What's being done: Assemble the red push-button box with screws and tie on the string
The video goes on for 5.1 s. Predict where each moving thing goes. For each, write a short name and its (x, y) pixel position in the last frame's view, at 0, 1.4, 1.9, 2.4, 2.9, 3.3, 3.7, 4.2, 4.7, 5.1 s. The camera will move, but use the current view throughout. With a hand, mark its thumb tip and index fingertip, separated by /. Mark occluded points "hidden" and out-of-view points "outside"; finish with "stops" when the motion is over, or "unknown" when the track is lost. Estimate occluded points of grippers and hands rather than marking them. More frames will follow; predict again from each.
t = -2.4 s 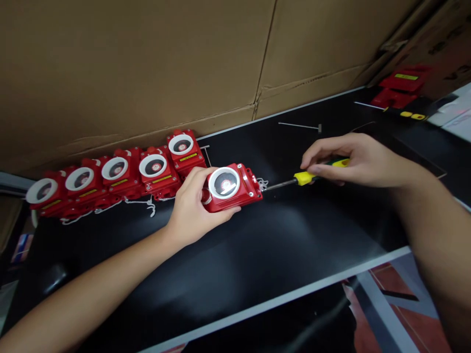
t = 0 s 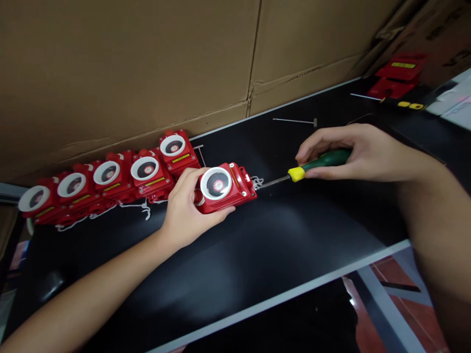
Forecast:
right hand: (302, 180)/(297, 165) (304, 187)/(298, 171) (299, 172)/(294, 172) (303, 184)/(300, 166) (303, 176)/(294, 162) (306, 182)/(304, 162) (303, 164)/(297, 163) (309, 183)/(306, 164) (304, 183)/(299, 166) (304, 176)/(298, 160)

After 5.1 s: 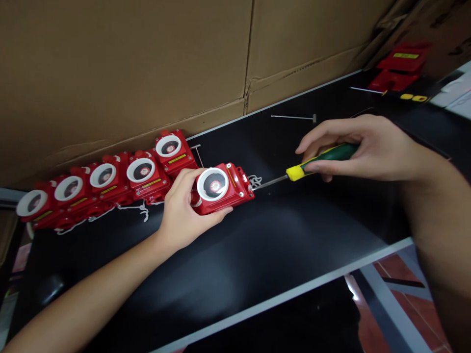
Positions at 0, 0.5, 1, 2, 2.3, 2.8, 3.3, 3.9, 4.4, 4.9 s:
red push-button box: (222, 188) (221, 189) (228, 190) (244, 233) (243, 233) (225, 198) (226, 197) (226, 197) (231, 199) (231, 199)
green and yellow screwdriver: (305, 170) (307, 171) (317, 166) (304, 125) (274, 154) stops
white string: (255, 181) (255, 181) (259, 184) (262, 195) (262, 197) (260, 192) (269, 175) (259, 159) (260, 156) (271, 163)
small metal hammer: (294, 118) (294, 118) (294, 118) (294, 118) (294, 118) (294, 118) (294, 118) (275, 122) (289, 128) (276, 157)
left hand: (230, 206)/(212, 177) (229, 206)/(212, 178) (232, 210)/(216, 178) (244, 250)/(251, 212) (241, 250)/(245, 209) (225, 217)/(208, 182) (226, 216)/(209, 181) (214, 206)/(214, 179) (216, 203)/(235, 200) (281, 155)/(266, 144)
right hand: (301, 175)/(296, 158) (305, 182)/(298, 162) (322, 170)/(311, 162) (307, 129)/(307, 123) (276, 163)/(283, 157) (264, 192)/(264, 194) (282, 164)/(285, 165) (280, 127)/(280, 129) (283, 123)/(283, 125) (271, 150)/(284, 142)

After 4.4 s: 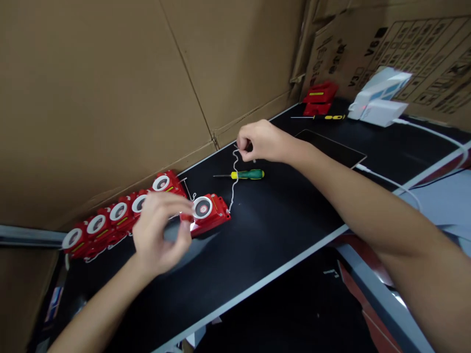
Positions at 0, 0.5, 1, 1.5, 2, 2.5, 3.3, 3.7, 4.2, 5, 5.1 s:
white string: (235, 178) (224, 185) (222, 184) (224, 189) (222, 187) (220, 188) (221, 192) stops
small metal hammer: (249, 156) (223, 181) (219, 177) (223, 187) (224, 180) (221, 182) (219, 186) stops
left hand: (187, 215)/(195, 211) (228, 179)/(221, 173) (223, 176)/(223, 179) (224, 175)/(224, 188) (220, 172)/(216, 173) (215, 172)/(210, 174) (216, 173)/(213, 178) (218, 181)/(218, 177) (229, 181)/(218, 177) (220, 175)/(217, 178) (219, 175)/(216, 178)
right hand: (244, 153)/(244, 155) (218, 177)/(227, 171) (217, 171)/(222, 166) (214, 181)/(221, 167) (213, 184)/(220, 169) (214, 183)/(219, 169) (213, 186)/(219, 175) (216, 181)/(220, 177) (217, 182)/(220, 177) (217, 178)/(221, 175) (218, 178)/(221, 175)

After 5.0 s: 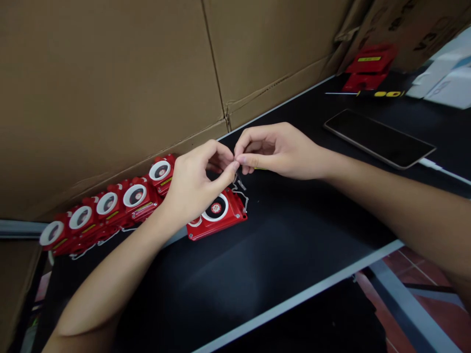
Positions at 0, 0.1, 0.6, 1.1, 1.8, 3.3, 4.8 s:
white string: (240, 191) (239, 191) (239, 189) (236, 168) (248, 141) (241, 179) (239, 181)
small metal hammer: (240, 182) (240, 182) (238, 181) (238, 185) (238, 187) (255, 184) (255, 184)
left hand: (238, 165)/(233, 168) (237, 165)/(232, 169) (235, 163)/(231, 169) (230, 165)/(230, 171) (229, 173)/(229, 179) (249, 173)/(244, 173) (250, 177)/(242, 169)
right hand: (235, 169)/(239, 164) (235, 169)/(240, 165) (235, 173)/(240, 170) (234, 159)/(248, 151) (269, 84)/(285, 97) (241, 164)/(246, 162) (235, 171)/(243, 165)

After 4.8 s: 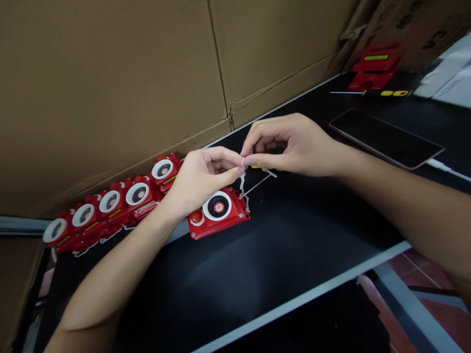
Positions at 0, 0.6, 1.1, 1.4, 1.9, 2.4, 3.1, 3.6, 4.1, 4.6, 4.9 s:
white string: (242, 179) (244, 179) (246, 171) (246, 168) (245, 165) (239, 172) (239, 175) (247, 176) (243, 178) (237, 174) (237, 177)
left hand: (253, 176)/(245, 167) (250, 178)/(236, 160) (255, 180)/(240, 163) (256, 187)/(248, 180) (243, 174)/(249, 187) (250, 188)/(239, 191) (252, 190)/(235, 192) (247, 184)/(245, 188) (248, 181)/(243, 186) (253, 166)/(241, 167) (251, 159)/(240, 165)
right hand: (239, 169)/(246, 164) (234, 171)/(248, 167) (236, 158)/(253, 156) (239, 149)/(254, 150) (244, 148)/(255, 149) (248, 150)/(250, 152) (233, 170)/(239, 167) (240, 150)/(250, 149) (248, 179)/(249, 177) (246, 174)/(249, 177) (247, 174)/(247, 179)

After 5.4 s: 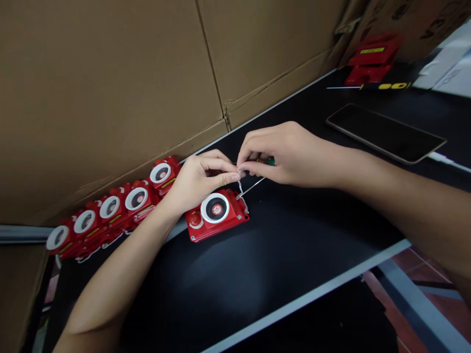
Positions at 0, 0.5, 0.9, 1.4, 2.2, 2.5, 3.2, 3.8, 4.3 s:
white string: (240, 181) (242, 181) (241, 180) (238, 181) (238, 177) (237, 177) (234, 176) (237, 174) (238, 171)
left hand: (253, 180)/(243, 180) (255, 179)/(243, 180) (252, 177)/(243, 179) (249, 171)/(241, 173) (246, 169)/(238, 167) (243, 168)/(242, 168) (249, 166)/(233, 163) (253, 177)/(234, 159) (254, 178)/(235, 157)
right hand: (241, 170)/(241, 175) (242, 173)/(246, 176) (244, 170)/(241, 171) (243, 169)/(240, 172) (244, 174)/(245, 177) (241, 171)/(250, 179) (241, 169)/(238, 170) (240, 162)/(241, 168) (246, 156)/(245, 161)

